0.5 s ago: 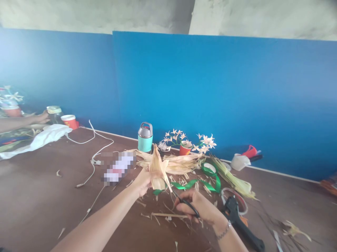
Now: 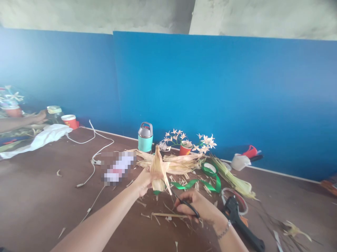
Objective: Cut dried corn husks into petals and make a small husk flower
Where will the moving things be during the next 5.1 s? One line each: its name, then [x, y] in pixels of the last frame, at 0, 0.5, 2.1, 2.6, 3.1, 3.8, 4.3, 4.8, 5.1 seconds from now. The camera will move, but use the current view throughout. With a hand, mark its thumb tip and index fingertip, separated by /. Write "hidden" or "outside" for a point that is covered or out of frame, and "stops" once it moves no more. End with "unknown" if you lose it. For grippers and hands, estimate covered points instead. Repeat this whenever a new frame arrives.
black-handled scissors: [181, 201] [181, 200] [175, 195] [177, 196] [178, 197] [181, 202] stops
dried corn husk: [158, 170] hidden [151, 166] [152, 165] [154, 166] [157, 169] stops
right hand: [176, 208]/[176, 209] [177, 208]/[177, 208] [169, 199]/[170, 201] [171, 202]/[171, 203] [175, 204]/[174, 206] [179, 210]/[177, 210] [178, 212]/[176, 213] stops

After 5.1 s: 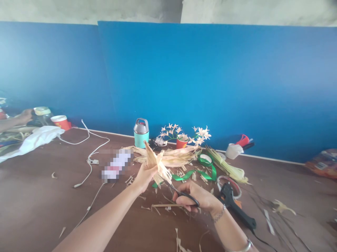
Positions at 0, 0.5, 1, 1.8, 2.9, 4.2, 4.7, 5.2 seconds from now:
black-handled scissors: [179, 193] [178, 192] [178, 191] [174, 190] [172, 191] stops
dried corn husk: [155, 162] [154, 162] [152, 160] [149, 160] hidden [147, 162] stops
left hand: [162, 166]/[161, 168] [163, 164]/[163, 167] [159, 163]/[159, 168] [155, 163]/[155, 170] unknown
right hand: [177, 202]/[175, 202] [175, 199]/[176, 201] [174, 197]/[174, 199] [169, 196]/[170, 198] [165, 195]/[166, 198] stops

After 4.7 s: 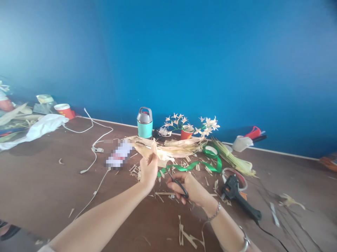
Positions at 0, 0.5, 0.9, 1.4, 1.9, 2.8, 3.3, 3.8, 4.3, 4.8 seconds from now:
black-handled scissors: [175, 181] [175, 181] [175, 181] [187, 169] [185, 169] [182, 169] [189, 166] [190, 164] [180, 173] [177, 178]
dried corn husk: [152, 152] [152, 152] [152, 153] [160, 156] [163, 157] [158, 154] [153, 150] [169, 158] [149, 147] [150, 147]
left hand: [157, 155]/[160, 159] [158, 154]/[159, 160] [160, 152]/[159, 154] [167, 157]/[165, 157] [173, 163]/[172, 160] [165, 157]/[165, 155] [160, 151]/[159, 149] [178, 163]/[178, 162] [157, 146]/[155, 152] [157, 149]/[155, 158]
right hand: [167, 184]/[169, 186] [167, 185]/[169, 186] [168, 184]/[169, 186] [176, 171]/[177, 163] [174, 171]/[177, 164] [182, 174]/[179, 163] [181, 165]/[182, 162] [178, 166]/[182, 161] [174, 174]/[175, 180] [173, 182]/[169, 183]

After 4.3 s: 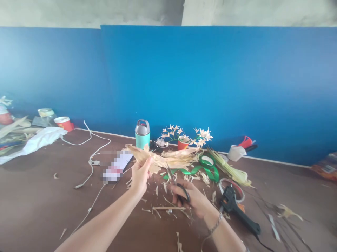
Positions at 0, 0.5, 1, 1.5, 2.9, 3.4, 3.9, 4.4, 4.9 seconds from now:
black-handled scissors: [176, 184] [173, 190] [173, 190] [173, 190] [175, 192] [177, 193] [179, 196] [179, 198] [178, 199]
dried corn husk: [146, 158] [147, 158] [149, 159] [149, 160] [152, 161] [154, 162] [157, 165] stops
left hand: [153, 157]/[151, 163] [154, 160]/[152, 169] [157, 162]/[155, 172] [156, 163]/[154, 172] [158, 162]/[155, 171] [159, 163]/[156, 171] [163, 167]/[159, 177] stops
right hand: [171, 186]/[171, 193] [169, 194]/[166, 196] [168, 194]/[166, 197] [169, 194]/[166, 196] [170, 198]/[170, 200] [172, 199]/[171, 202] [176, 203]/[174, 206] [176, 208]/[174, 209] [175, 208]/[173, 209]

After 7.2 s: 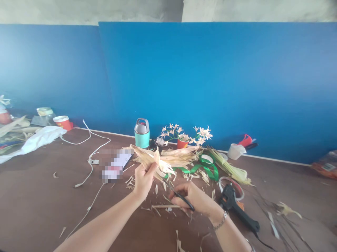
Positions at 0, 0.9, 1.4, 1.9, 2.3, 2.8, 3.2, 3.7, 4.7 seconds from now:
black-handled scissors: [177, 194] [172, 195] [170, 194] [171, 194] [177, 191] [178, 193] [179, 194] [178, 194] [182, 183]
dried corn husk: [151, 160] [144, 159] [141, 162] [147, 160] [151, 159] [156, 163] [158, 164] [158, 165] [143, 156]
left hand: [155, 164]/[152, 176] [151, 163]/[151, 176] [149, 162]/[152, 176] unknown
right hand: [172, 201]/[170, 201] [165, 199]/[164, 200] [163, 199]/[162, 200] [165, 200]/[164, 200] [174, 198]/[172, 200] [174, 201]/[173, 203] [175, 202]/[174, 204] [175, 202]/[174, 204] [176, 186]/[174, 179]

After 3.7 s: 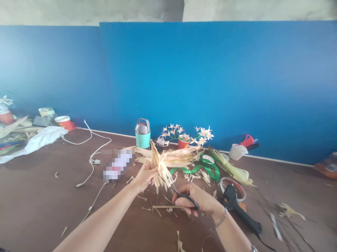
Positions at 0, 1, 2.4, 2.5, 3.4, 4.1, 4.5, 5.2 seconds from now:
black-handled scissors: [180, 195] [183, 183] [185, 178] [182, 178] [173, 186] [179, 190] [188, 184] [193, 178]
dried corn husk: [159, 165] [144, 156] [148, 156] stops
small husk petal: hidden hidden [171, 174] [170, 173] [166, 171] [164, 168] [164, 168] [164, 165]
thin wooden stick: [174, 206] [174, 206] [174, 206] [174, 206] [174, 206] [174, 206] [174, 206] [188, 195]
left hand: [164, 169]/[158, 175] [144, 158]/[137, 149] [171, 174]/[170, 178] [169, 171]/[168, 175] [167, 173]/[163, 176] [163, 166]/[161, 171] [164, 166]/[162, 165] [164, 166]/[162, 166]
right hand: [176, 202]/[175, 205] [177, 186]/[175, 179] [172, 180]/[178, 173] [170, 182]/[173, 176] [164, 193]/[164, 187] [168, 189]/[172, 179] [186, 187]/[190, 179] [181, 202]/[173, 200]

